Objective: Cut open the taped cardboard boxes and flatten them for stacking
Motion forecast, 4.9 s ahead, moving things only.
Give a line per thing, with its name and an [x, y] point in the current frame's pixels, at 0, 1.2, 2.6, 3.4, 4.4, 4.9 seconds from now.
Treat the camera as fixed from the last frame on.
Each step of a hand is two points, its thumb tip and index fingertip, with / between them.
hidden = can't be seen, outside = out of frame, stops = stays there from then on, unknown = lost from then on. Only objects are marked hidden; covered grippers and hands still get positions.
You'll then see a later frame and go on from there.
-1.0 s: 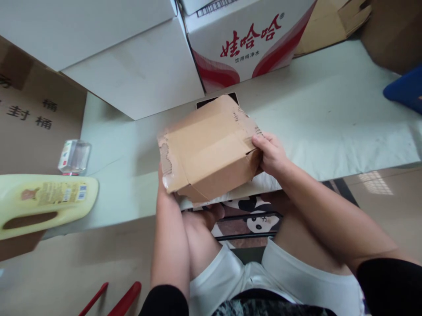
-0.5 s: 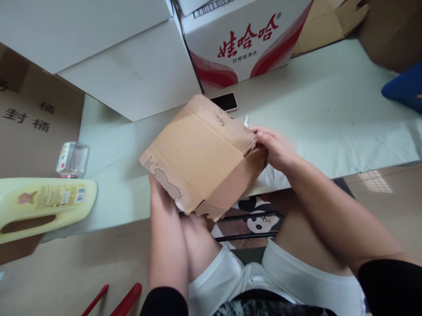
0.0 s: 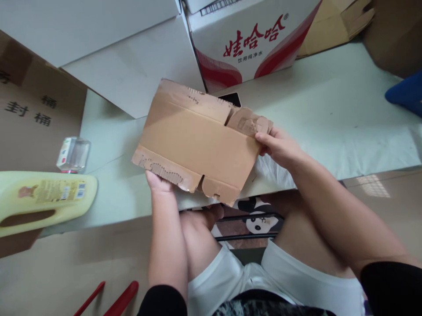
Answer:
small brown cardboard box: [200, 143] [418, 76] hidden hidden hidden hidden
small taped cardboard box: hidden [88, 82] [88, 82] [99, 96] [219, 151] [218, 159]
left hand: [146, 154]/[160, 140] [143, 148]/[159, 137] [134, 151]/[142, 152] [112, 167]/[112, 169] [87, 171]/[126, 152] [156, 142]/[157, 138]
right hand: [251, 136]/[252, 139] [373, 160]/[398, 166] [282, 130]/[288, 118] [85, 126]/[74, 117] [217, 160]/[215, 153] [243, 165]/[237, 149]

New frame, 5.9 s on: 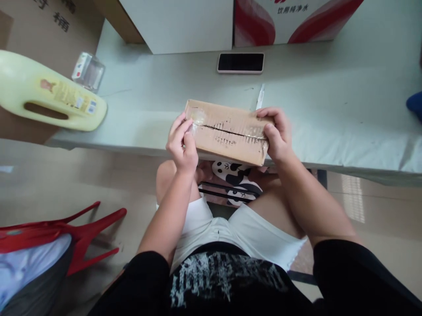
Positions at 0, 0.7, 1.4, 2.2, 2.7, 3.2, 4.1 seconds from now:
small taped cardboard box: [226, 132] [218, 116] [207, 83] [210, 96] [214, 95] [226, 88] [226, 87]
white utility knife: [260, 97] [260, 97] [260, 97] [260, 97] [259, 102] [258, 108] [279, 136]
left hand: [185, 131]/[192, 121] [169, 127]/[178, 117] [184, 130]/[203, 136] [230, 155]/[235, 145] [230, 154]/[234, 145] [234, 144]/[237, 138] [234, 147]/[233, 133]
right hand: [266, 126]/[256, 118] [280, 118]/[264, 107] [240, 143]/[235, 113] [254, 131]/[242, 117] [246, 129]/[250, 121] [260, 123]/[260, 120] [265, 160]/[259, 145]

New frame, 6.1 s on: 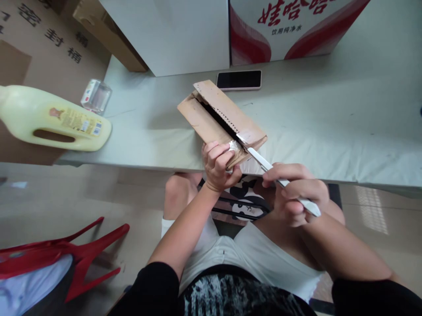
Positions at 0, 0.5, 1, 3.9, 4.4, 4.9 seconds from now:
small taped cardboard box: [221, 125] [221, 123] [222, 118] [216, 134] [218, 154] [205, 148]
white utility knife: hidden hidden [301, 180] hidden hidden [251, 130]
left hand: [235, 165]/[233, 154] [235, 165]/[234, 154] [232, 160]/[210, 138] [197, 169]/[200, 166] unknown

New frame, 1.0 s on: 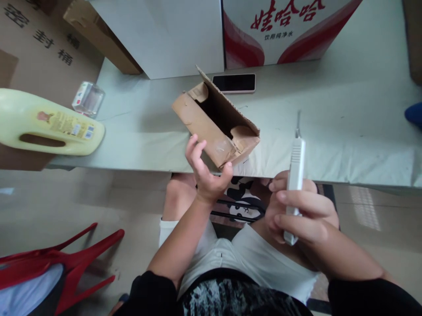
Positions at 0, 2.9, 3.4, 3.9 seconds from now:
small taped cardboard box: [216, 123] [211, 138] [214, 158] [201, 152]
white utility knife: [295, 184] hidden hidden [246, 133]
left hand: [228, 164]/[205, 143] [192, 173]/[196, 170] unknown
right hand: [272, 224]/[271, 219] [256, 134]/[259, 147] [260, 138]/[259, 147] [248, 146]/[248, 148]

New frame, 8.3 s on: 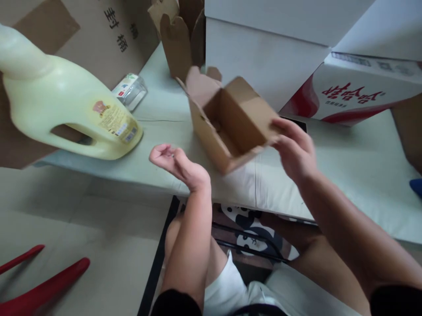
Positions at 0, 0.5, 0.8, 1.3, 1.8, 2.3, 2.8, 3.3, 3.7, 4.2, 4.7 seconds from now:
small cardboard box with torn flaps: [228, 121] [294, 143] [330, 153] [324, 156] [325, 160] [321, 164] [297, 128] [315, 148] [309, 150] stops
white utility knife: [335, 185] [335, 185] [335, 185] [335, 185] [335, 185] [335, 185] [335, 185] hidden hidden hidden [304, 170]
left hand: [177, 149]/[171, 146] [239, 147]/[234, 134] [255, 133]/[254, 121] [268, 140]/[264, 132] [264, 142]/[271, 130] [250, 141]/[265, 136] unknown
right hand: [269, 139]/[267, 123] [325, 170]/[325, 143] [344, 171]/[344, 148] [331, 169]/[351, 148] [333, 177]/[325, 175] [345, 177]/[324, 166] [327, 182]/[295, 163] [346, 174]/[325, 160] [315, 175]/[306, 165] [321, 169]/[309, 159] [304, 175]/[301, 164]

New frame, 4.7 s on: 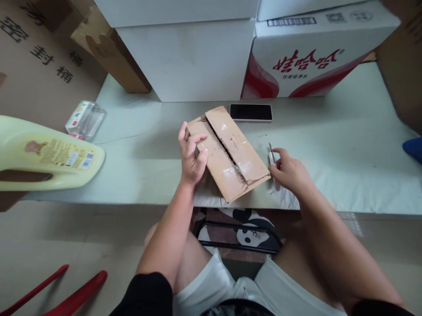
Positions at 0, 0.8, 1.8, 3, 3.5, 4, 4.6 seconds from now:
small cardboard box with torn flaps: [228, 154] [229, 152] [225, 153] hidden [218, 147] [226, 147] [230, 146]
white utility knife: [272, 160] [319, 159] [287, 192] [267, 157] [263, 144] hidden hidden
left hand: [205, 152]/[205, 139] [204, 158]/[190, 127] [207, 154]/[200, 132] unknown
right hand: [272, 165]/[270, 153] [285, 152]/[285, 149] [256, 179]/[249, 175] [270, 160]/[263, 144] [258, 164]/[255, 155] [258, 176]/[259, 149] [256, 181]/[256, 178]

